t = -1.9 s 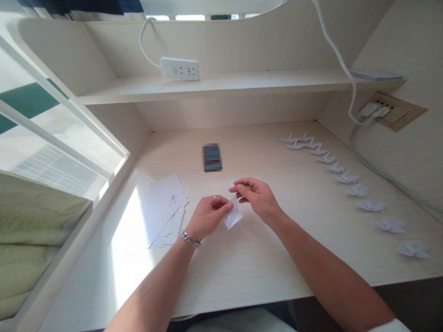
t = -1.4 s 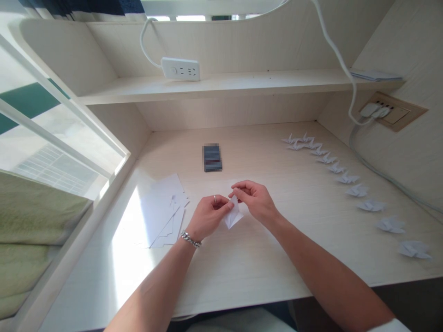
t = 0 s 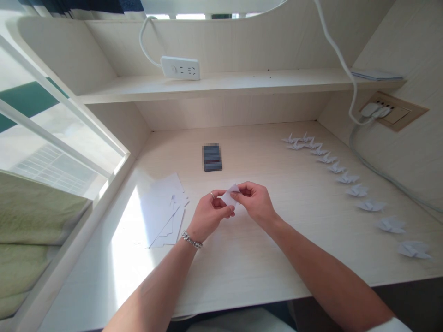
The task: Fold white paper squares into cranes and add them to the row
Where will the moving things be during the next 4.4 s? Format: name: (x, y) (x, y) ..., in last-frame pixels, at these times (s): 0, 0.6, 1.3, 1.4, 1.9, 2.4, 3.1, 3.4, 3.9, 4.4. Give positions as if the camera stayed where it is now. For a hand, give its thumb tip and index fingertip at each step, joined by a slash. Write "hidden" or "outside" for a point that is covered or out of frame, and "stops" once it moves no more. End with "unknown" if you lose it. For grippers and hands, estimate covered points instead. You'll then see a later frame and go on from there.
left hand: (236, 207)/(232, 196) (231, 200)/(228, 192) (224, 199)/(226, 197) (225, 199)/(226, 197) (234, 199)/(231, 205) (229, 197)/(228, 203) (227, 197)/(225, 203) (228, 198)/(225, 205) (226, 197)/(224, 202) (222, 197)/(225, 205)
right hand: (230, 193)/(232, 192) (229, 197)/(231, 195) (234, 197)/(232, 195) (232, 199)/(232, 196) (232, 193)/(236, 191) (229, 196)/(231, 200) (232, 192)/(228, 199) (229, 195)/(231, 202) (227, 201)/(229, 196) (232, 195)/(230, 196)

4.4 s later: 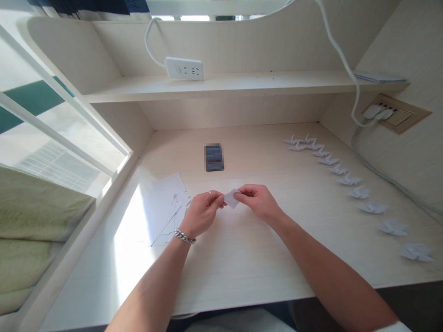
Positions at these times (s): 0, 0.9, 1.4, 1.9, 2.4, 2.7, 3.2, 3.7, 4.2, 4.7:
left hand: (224, 197)/(227, 205) (229, 194)/(226, 190) (225, 194)/(226, 189) (222, 193)/(220, 184) (227, 196)/(224, 191) (230, 200)/(226, 194) (230, 201)/(224, 181) (232, 205)/(229, 196) (229, 196)/(232, 196) (226, 198)/(225, 190)
right hand: (234, 195)/(232, 196) (232, 196)/(230, 192) (235, 197)/(230, 193) (238, 193)/(233, 183) (235, 191)/(232, 187) (234, 192)/(231, 189) (236, 192)/(235, 190) stops

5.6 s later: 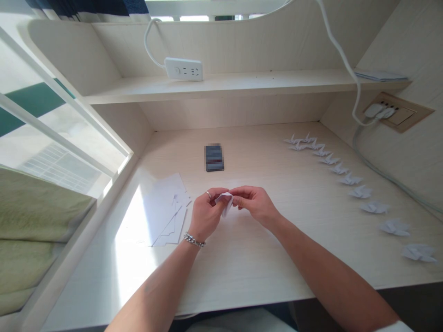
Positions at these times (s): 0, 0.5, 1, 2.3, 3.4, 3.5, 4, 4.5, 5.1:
partly folded white origami paper: (226, 200) (228, 200) (228, 197) (222, 196) (218, 193) (218, 193) (225, 200) (229, 201) (229, 198)
left hand: (229, 195)/(229, 193) (229, 199)/(230, 192) (234, 199)/(230, 190) (227, 197)/(223, 182) (223, 194)/(218, 183) (222, 194)/(217, 183) (230, 199)/(229, 187) (232, 200)/(230, 195) (229, 194)/(227, 197)
right hand: (231, 199)/(228, 194) (230, 199)/(229, 193) (235, 195)/(231, 191) (225, 199)/(227, 204) (224, 199)/(224, 208) (220, 206)/(224, 211) (231, 197)/(229, 193) (233, 198)/(231, 193) (229, 195)/(229, 197)

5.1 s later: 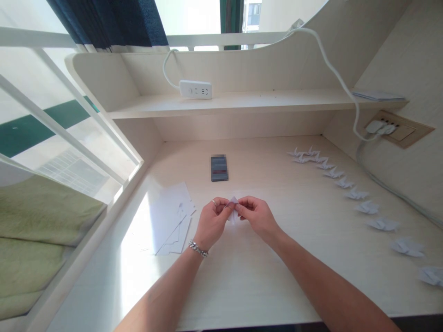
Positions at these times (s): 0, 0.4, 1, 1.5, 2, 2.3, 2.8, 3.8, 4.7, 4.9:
partly folded white origami paper: (234, 208) (237, 204) (239, 207) (236, 206) (235, 207) (235, 207) (238, 214) (241, 221) (237, 208) (237, 208)
left hand: (234, 204)/(232, 207) (230, 199)/(233, 201) (235, 205)/(234, 204) (235, 203)/(231, 204) (234, 202)/(230, 206) (237, 204)/(233, 206) (241, 211)/(238, 214) (245, 218)/(241, 222) (237, 207)/(237, 205) (237, 207)/(237, 206)
right hand: (234, 205)/(234, 207) (238, 200)/(237, 203) (236, 205)/(238, 207) (237, 201)/(233, 204) (236, 203)/(233, 205) (236, 203)/(233, 205) (238, 206)/(237, 205) (243, 199)/(242, 203) (238, 205)/(236, 205) (237, 206)/(235, 205)

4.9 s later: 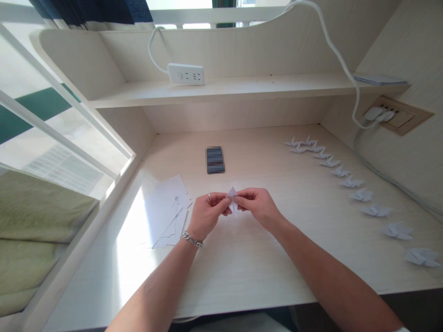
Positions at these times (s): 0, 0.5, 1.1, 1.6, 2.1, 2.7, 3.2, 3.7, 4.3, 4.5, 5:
partly folded white origami paper: (233, 200) (235, 197) (235, 197) (239, 193) (239, 193) (233, 203) (232, 201) (232, 200) (234, 202) (233, 197) (233, 202)
left hand: (233, 199)/(233, 198) (237, 202)/(232, 193) (238, 201)/(231, 197) (244, 212)/(238, 215) (243, 213)/(238, 219) (229, 201)/(229, 198) (230, 197)/(228, 197) (231, 197)/(229, 201) (233, 199)/(231, 203) (228, 197)/(228, 202) (227, 198)/(226, 206)
right hand: (233, 198)/(231, 197) (235, 196)/(235, 194) (234, 195)/(235, 193) (237, 190)/(239, 190) (236, 191)/(239, 190) (233, 200)/(233, 196) (233, 198)/(235, 195) (232, 198)/(235, 192) (233, 194)/(234, 199) (235, 191)/(237, 196) (232, 195)/(234, 200)

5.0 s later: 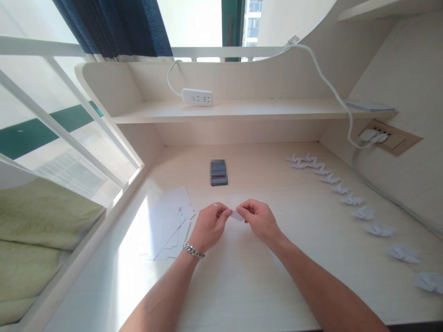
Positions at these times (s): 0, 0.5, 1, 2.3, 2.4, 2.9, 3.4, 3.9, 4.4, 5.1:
left hand: (231, 210)/(230, 218) (236, 212)/(234, 212) (227, 206)/(225, 211) (233, 211)/(230, 203) (233, 210)/(230, 203) (237, 214)/(232, 211) (234, 212)/(230, 211) (234, 210)/(231, 210) stops
right hand: (236, 208)/(237, 212) (239, 204)/(239, 207) (233, 211)/(234, 217) (237, 209)/(236, 205) (237, 208)/(237, 206) (236, 210)/(236, 211) (233, 218)/(232, 209) (235, 210)/(234, 209) stops

